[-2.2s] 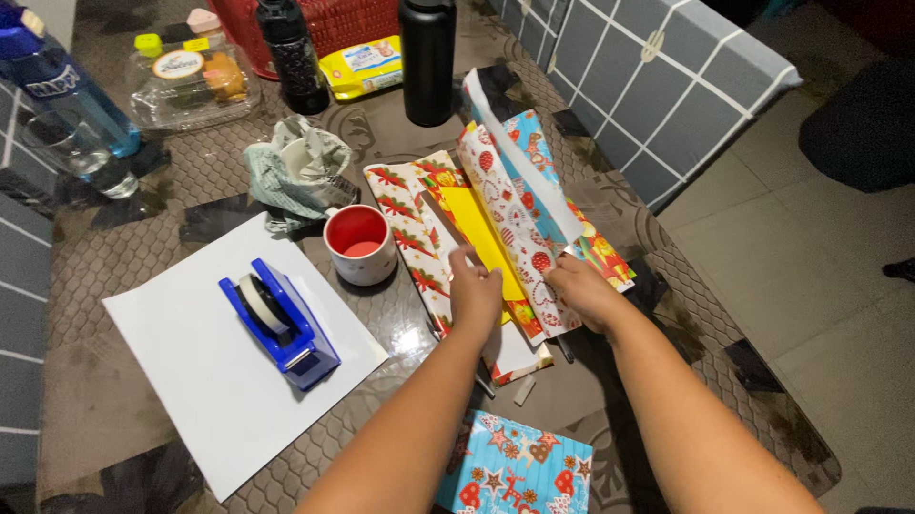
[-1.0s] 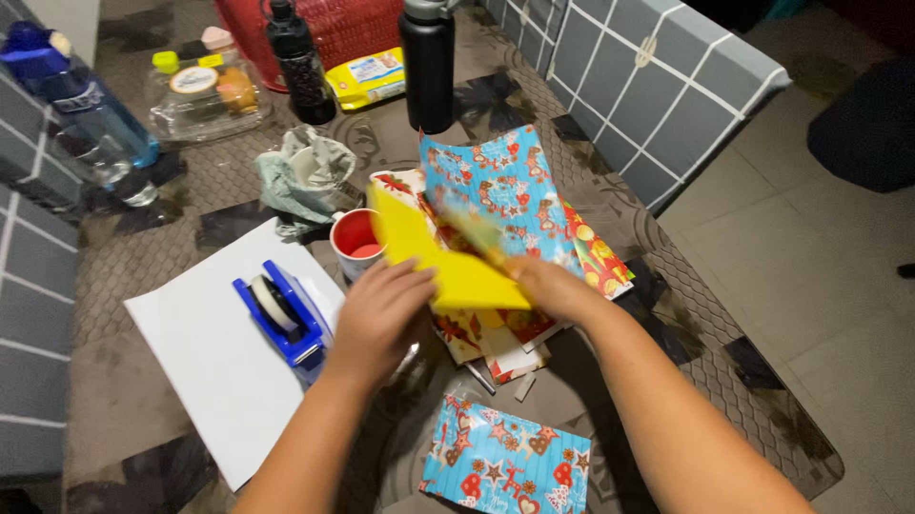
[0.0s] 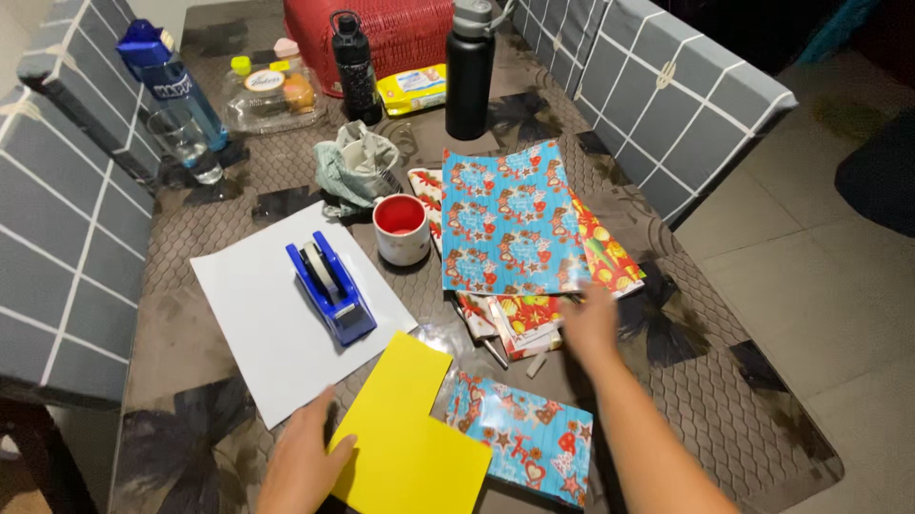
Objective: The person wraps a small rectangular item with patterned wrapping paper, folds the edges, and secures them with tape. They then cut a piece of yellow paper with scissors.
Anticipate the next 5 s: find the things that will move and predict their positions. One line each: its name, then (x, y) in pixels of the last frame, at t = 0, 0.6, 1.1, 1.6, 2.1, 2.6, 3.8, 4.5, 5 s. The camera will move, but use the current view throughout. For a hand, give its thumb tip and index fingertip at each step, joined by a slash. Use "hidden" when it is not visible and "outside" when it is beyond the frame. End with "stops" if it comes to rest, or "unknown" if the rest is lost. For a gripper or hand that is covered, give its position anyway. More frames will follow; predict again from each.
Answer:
large yellow paper sheet: (403, 435) (438, 281) (438, 281) (438, 281) (438, 281) (438, 281) (360, 496) (360, 376) (377, 378)
blue-handled scissors: hidden (544, 223) (564, 228) (580, 232) (473, 298) (385, 384) (508, 365) (449, 463) (449, 502)
folded blue patterned wrapping paper: (509, 221) (493, 152) (488, 153) (489, 170) (479, 239) stops
left hand: (348, 438)/(326, 384) (506, 270)/(504, 206) (483, 252)/(487, 225) (472, 269)/(474, 264) (446, 252)/(477, 287) (395, 355)/(398, 348) (387, 373)/(404, 349) (316, 402)/(324, 391) (372, 429)/(324, 405)
right hand: (560, 304)/(578, 283) (504, 253)/(510, 227) (544, 240)/(564, 212) (585, 253)/(599, 215) (508, 299)/(489, 279) (442, 394)/(434, 374) (501, 401)/(499, 403) (466, 492)/(474, 505) (470, 511)/outside

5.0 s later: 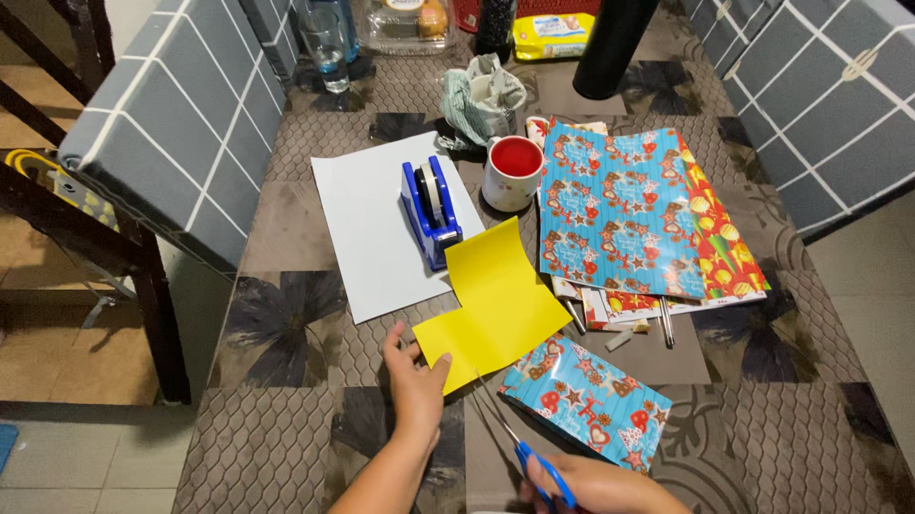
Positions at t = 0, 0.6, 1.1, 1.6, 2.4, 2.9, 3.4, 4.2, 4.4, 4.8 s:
large yellow paper sheet: (496, 307) (498, 307) (498, 304) (495, 305) (509, 309) (502, 302) (601, 237) (635, 244) stops
small yellow paper piece: hidden hidden hidden hidden hidden (440, 352) (482, 339) (596, 383) (596, 375) (564, 373)
blue-handled scissors: (516, 443) (479, 404) (475, 403) (471, 403) (467, 383) (560, 265) (687, 214) (742, 319) (738, 346) (638, 333)
left hand: (444, 361)/(404, 328) (439, 361)/(429, 335) (438, 358)/(427, 333) (437, 359)/(427, 332) (441, 367)/(434, 338) (439, 355)/(439, 333) (473, 351)/(466, 319) (593, 372)/(602, 343) (591, 369)/(597, 348) (557, 362)/(562, 350)
right hand: (529, 458)/(529, 501) (485, 407)/(479, 458) (478, 418)/(479, 456) (473, 424)/(479, 456) (462, 398)/(470, 428) (539, 292)/(573, 267) (664, 235)/(682, 217) (700, 338)/(726, 336) (688, 364)/(692, 362) (609, 367)/(602, 361)

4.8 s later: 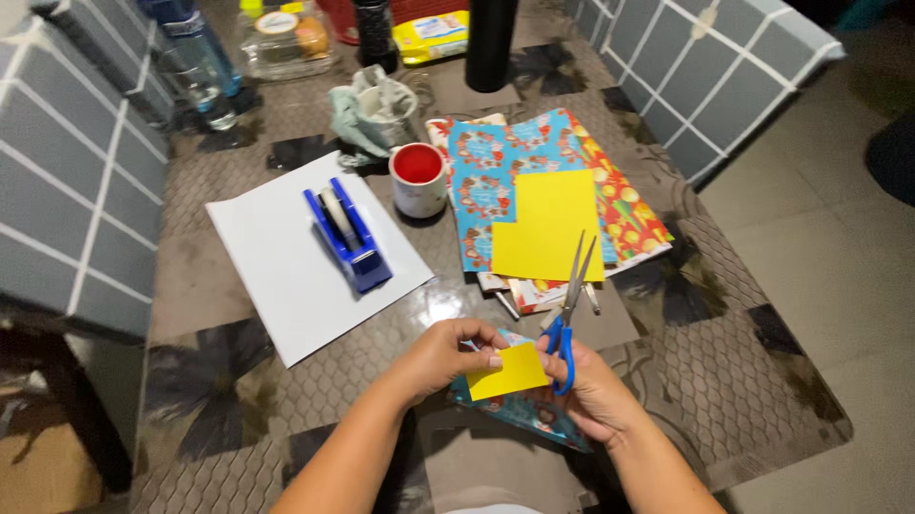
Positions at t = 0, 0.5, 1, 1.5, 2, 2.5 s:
small yellow paper piece: (506, 371) (476, 372) (470, 367) stops
blue-handled scissors: (566, 317) (516, 328) (509, 323) stops
left hand: (498, 363)/(501, 349) (480, 344)/(488, 343) (466, 373)/(466, 349) (467, 377)/(468, 351) (462, 370)/(465, 347) (457, 369)/(465, 354)
right hand: (546, 356)/(540, 351) (492, 372)/(497, 355) (490, 364)/(495, 350) stops

